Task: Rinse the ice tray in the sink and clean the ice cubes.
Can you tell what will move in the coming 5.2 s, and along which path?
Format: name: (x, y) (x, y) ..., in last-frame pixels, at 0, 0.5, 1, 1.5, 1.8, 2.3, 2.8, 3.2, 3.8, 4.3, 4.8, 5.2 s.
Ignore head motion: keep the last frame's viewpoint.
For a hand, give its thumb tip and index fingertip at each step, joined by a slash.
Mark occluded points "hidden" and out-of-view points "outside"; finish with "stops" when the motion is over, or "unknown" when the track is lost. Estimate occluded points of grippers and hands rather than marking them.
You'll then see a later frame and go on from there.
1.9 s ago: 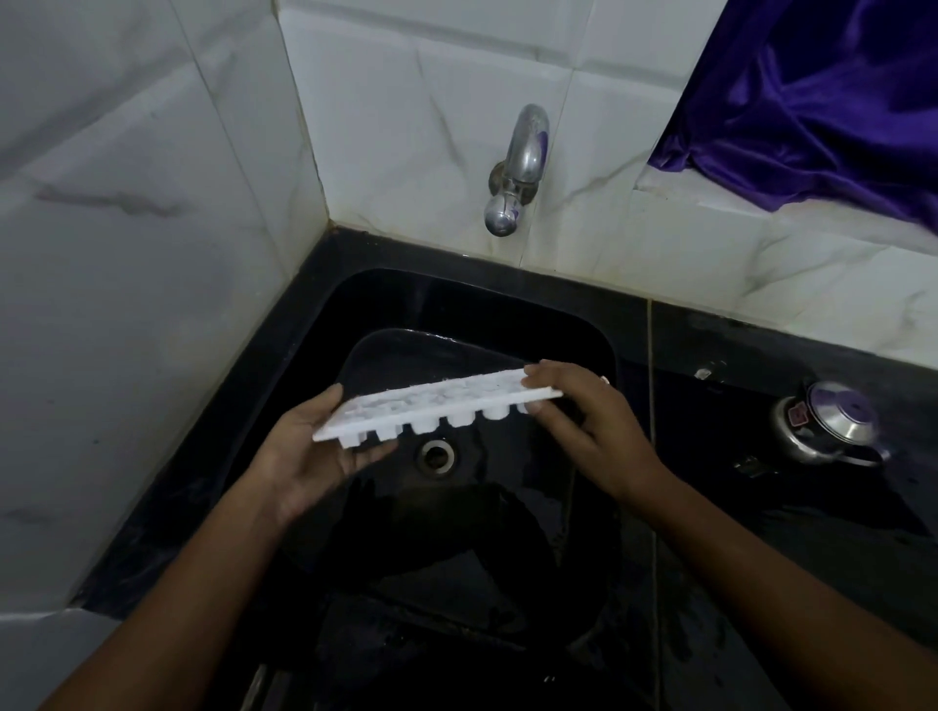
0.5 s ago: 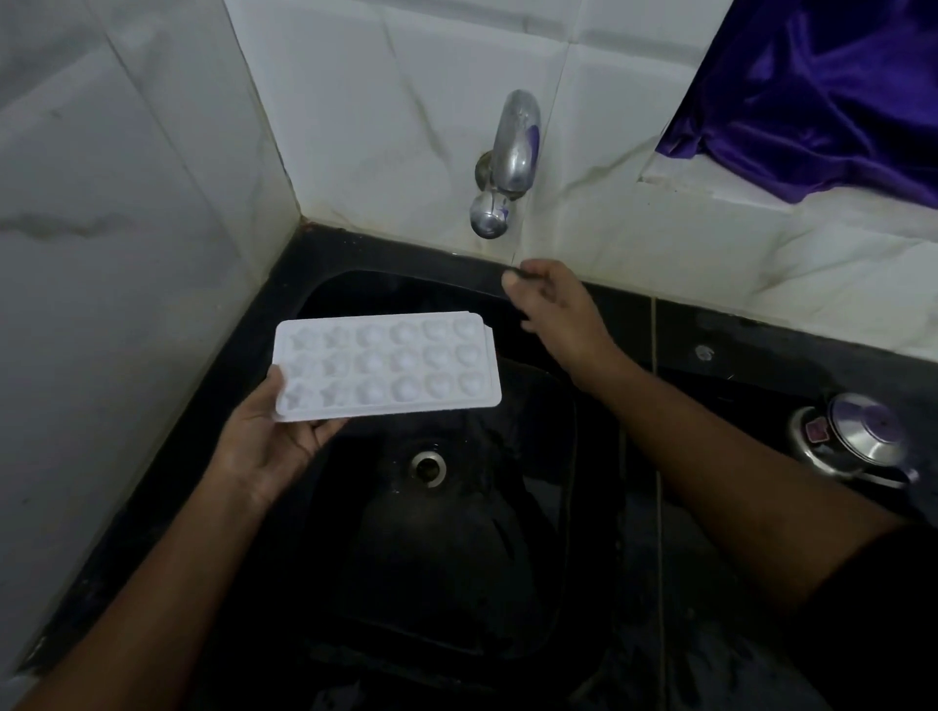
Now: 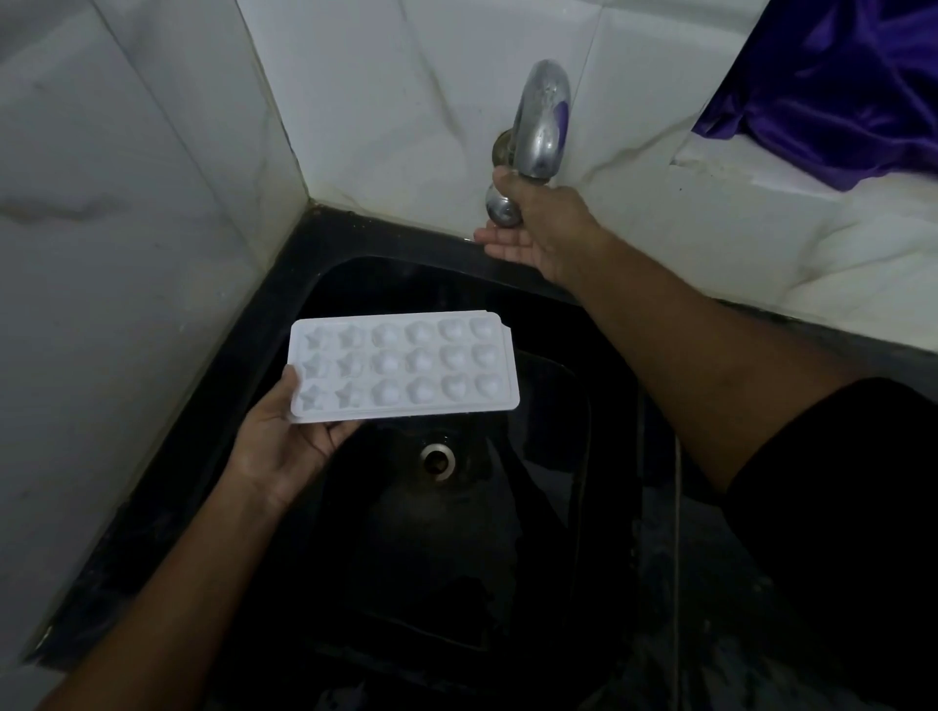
white ice cube tray: (403, 367) (409, 375) (399, 344) (392, 329) (407, 332) (427, 347) (422, 344) (434, 329) (439, 329) (478, 333) (495, 337) (525, 346)
left hand: (298, 364)/(339, 352) (306, 377)/(344, 365) (280, 316)/(344, 316) (276, 303)/(333, 312) (305, 304)/(368, 309) (320, 309)/(378, 310) (326, 296)/(382, 304) (329, 280)/(382, 290) (338, 285)/(387, 299) (371, 282)/(420, 299) (394, 286)/(445, 304) (411, 287)/(460, 310)
right hand: (493, 170)/(499, 198) (509, 345)/(489, 359) (508, 298)/(492, 302) (502, 288)/(482, 306) (523, 274)/(513, 312) (534, 260)/(527, 315) (473, 385)/(513, 304) (469, 381)/(507, 295) (459, 411)/(489, 311) (457, 418)/(491, 315) (460, 412)/(490, 316) (450, 397)/(487, 305)

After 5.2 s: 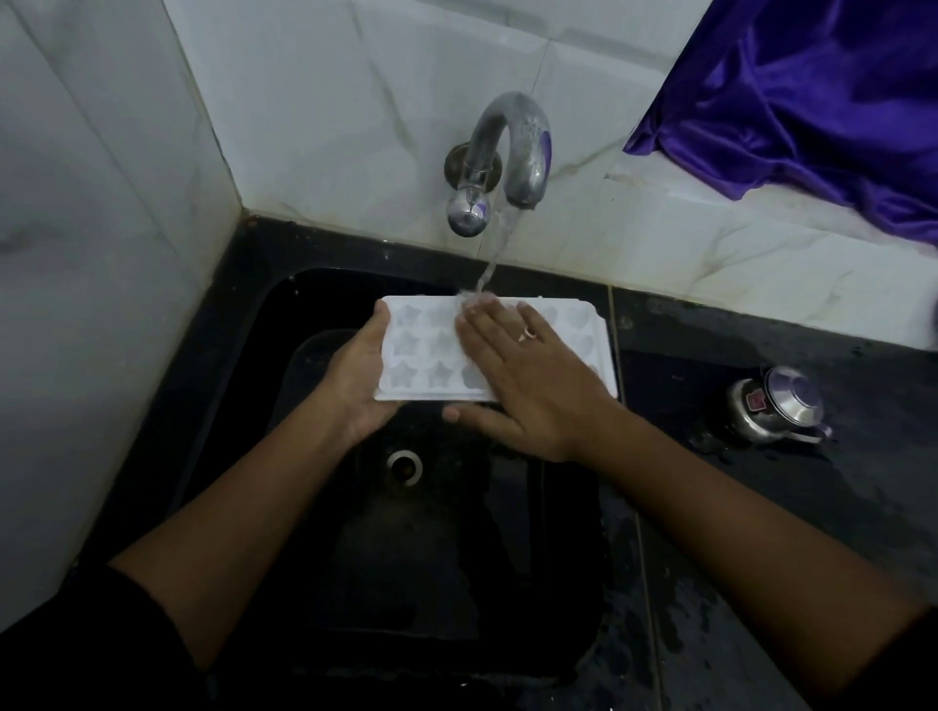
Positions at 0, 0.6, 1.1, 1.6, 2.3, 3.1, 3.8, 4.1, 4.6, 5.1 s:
white ice cube tray: (494, 349) (509, 345) (531, 351) (518, 349) (457, 365) (428, 363) (427, 340) (444, 343) (451, 345) (454, 354)
left hand: (381, 301)/(427, 319) (400, 308)/(444, 323) (411, 310)/(461, 316) (403, 314)/(452, 324) (343, 331)/(386, 326) (317, 332)/(361, 326) (312, 320)/(356, 311) (333, 320)/(376, 316) (346, 322)/(389, 322) (346, 333)/(397, 340)
right hand: (447, 407)/(464, 315) (434, 427)/(445, 330) (426, 445)/(435, 344) (417, 432)/(425, 340) (414, 389)/(459, 321) (437, 368)/(481, 306) (436, 405)/(461, 369) (414, 417)/(434, 393) (465, 391)/(468, 387) (418, 427)/(428, 407)

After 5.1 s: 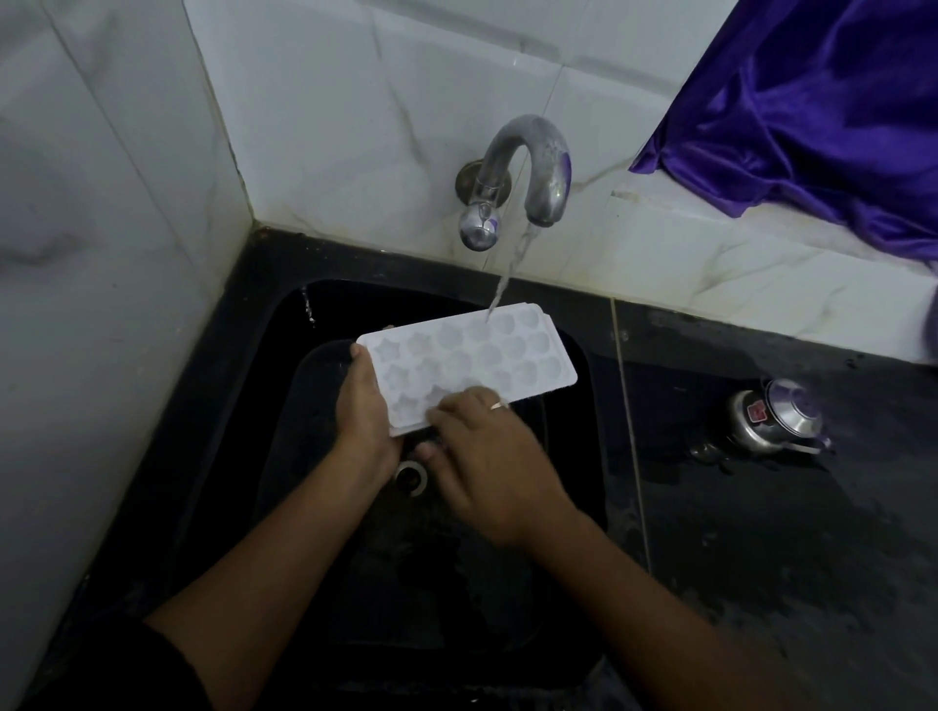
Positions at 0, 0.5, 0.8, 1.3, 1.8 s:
white ice cube tray: (465, 365) (451, 383) (451, 386) (484, 382) (466, 372)
left hand: (359, 345)/(408, 351) (339, 354)/(388, 353) (368, 352)/(401, 350) (434, 346)/(456, 355) (432, 343)/(444, 345)
right hand: (434, 438)/(441, 418) (450, 378)/(501, 333) (470, 346)/(521, 338) (459, 345)/(496, 349) (441, 349)/(466, 349)

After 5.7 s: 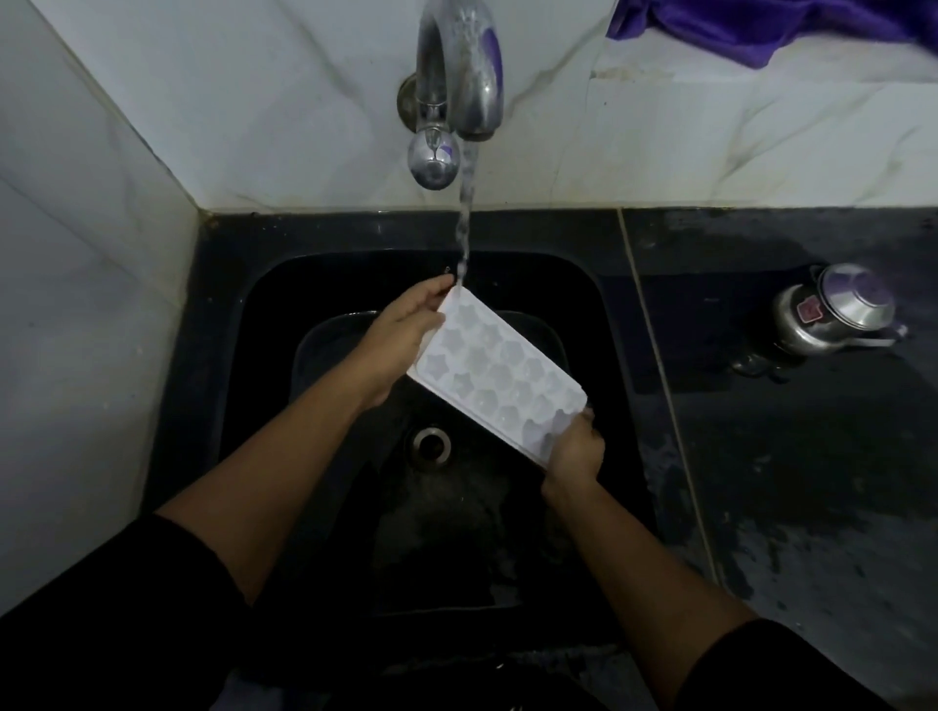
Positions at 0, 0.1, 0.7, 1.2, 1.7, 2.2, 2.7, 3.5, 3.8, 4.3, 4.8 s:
white ice cube tray: (495, 375) (485, 368) (484, 356) (506, 347) (497, 347) (497, 371) (494, 354) (437, 377) (426, 377) (387, 350) (384, 325)
left hand: (438, 315)/(457, 290) (422, 305)/(444, 292) (402, 321)/(418, 327) (450, 322)/(459, 316) (451, 327)/(460, 326) (440, 308)/(444, 305) (438, 329)/(438, 311) (360, 288)/(385, 294) (364, 287)/(386, 293) (306, 274)/(323, 272) (298, 250)/(317, 254)
right hand: (583, 403)/(562, 407) (580, 387)/(559, 391) (502, 361)/(497, 360) (515, 356)/(504, 349) (518, 343)/(510, 346) (521, 348)/(518, 345) (519, 337)/(514, 331) (469, 290)/(472, 331) (464, 270)/(459, 282) (446, 334)/(437, 340) (451, 314)/(450, 340)

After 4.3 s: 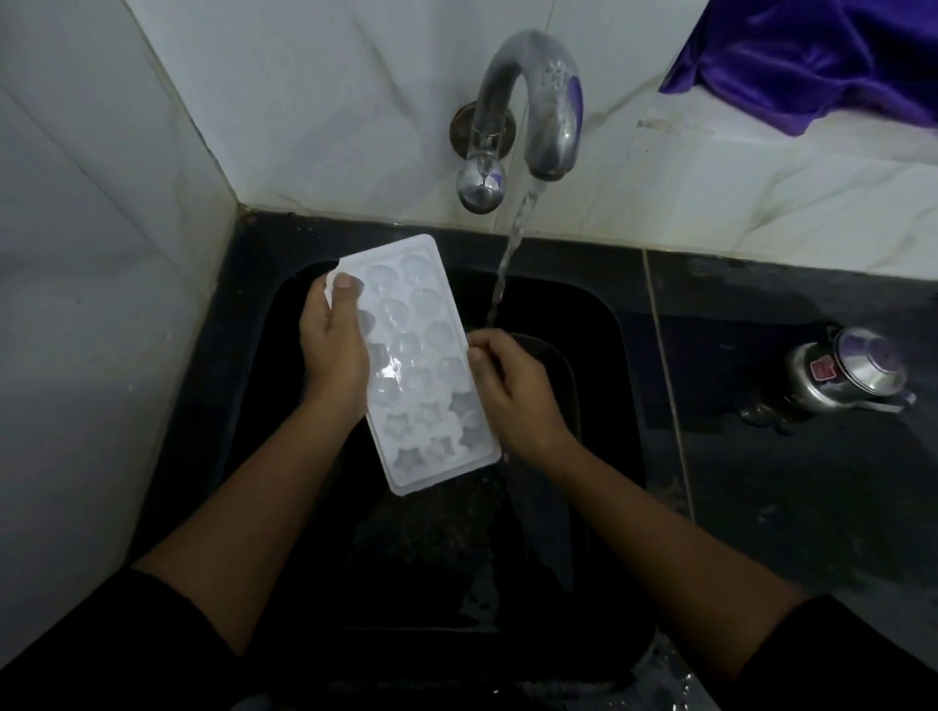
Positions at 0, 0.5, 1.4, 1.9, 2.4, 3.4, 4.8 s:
white ice cube tray: (413, 362) (414, 337) (387, 332) (473, 369) (495, 373) (517, 374) (448, 366)
left hand: (344, 279)/(360, 278) (339, 255)/(356, 261) (287, 352)/(310, 335) (392, 313)/(392, 343) (434, 311)/(465, 320) (470, 328)/(506, 325) (351, 381)/(385, 374)
right hand: (473, 353)/(463, 357) (480, 333)/(477, 359) (487, 302)/(476, 311) (578, 372)/(551, 388) (563, 347)/(572, 365) (526, 315)/(541, 315) (528, 311)/(528, 292)

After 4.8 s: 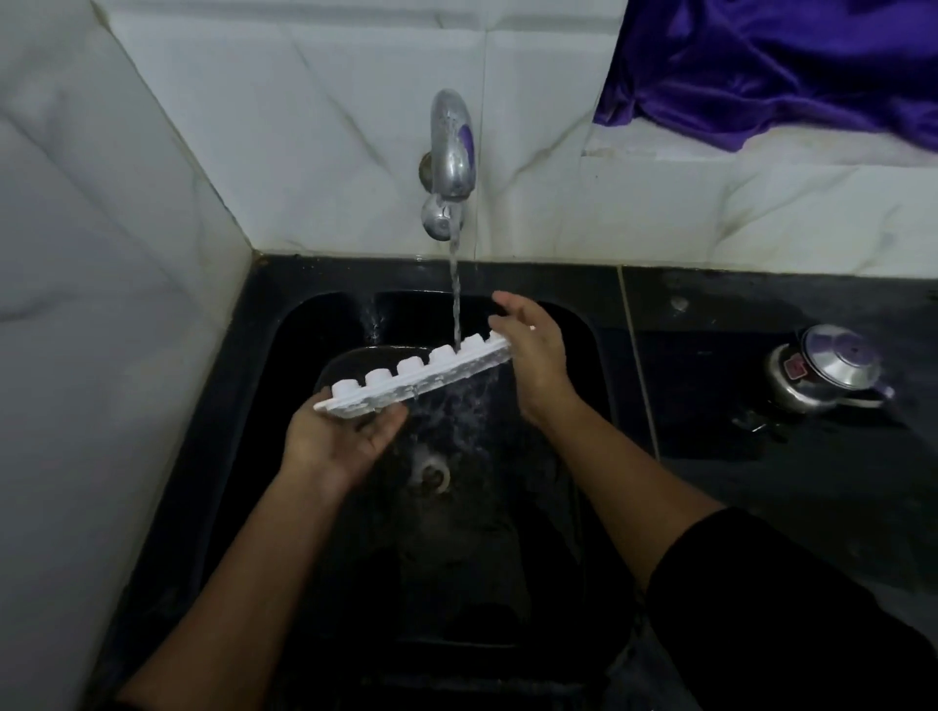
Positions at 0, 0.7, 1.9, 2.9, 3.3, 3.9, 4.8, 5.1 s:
white ice cube tray: (421, 377) (475, 360) (526, 314) (521, 318) (500, 309) (494, 342) (433, 337) (431, 343)
left hand: (336, 392)/(366, 386) (365, 376)/(417, 365) (413, 309)/(468, 304) (396, 311)/(451, 311) (395, 306)/(434, 308) (389, 329)/(418, 323) (330, 339)/(366, 332) (330, 340)/(357, 336)
right hand: (491, 324)/(490, 307) (483, 415)/(503, 330) (456, 414)/(446, 320) (437, 426)/(432, 329) (446, 432)/(440, 332) (437, 383)/(444, 293) (432, 436)/(428, 336) (424, 401)/(430, 307)

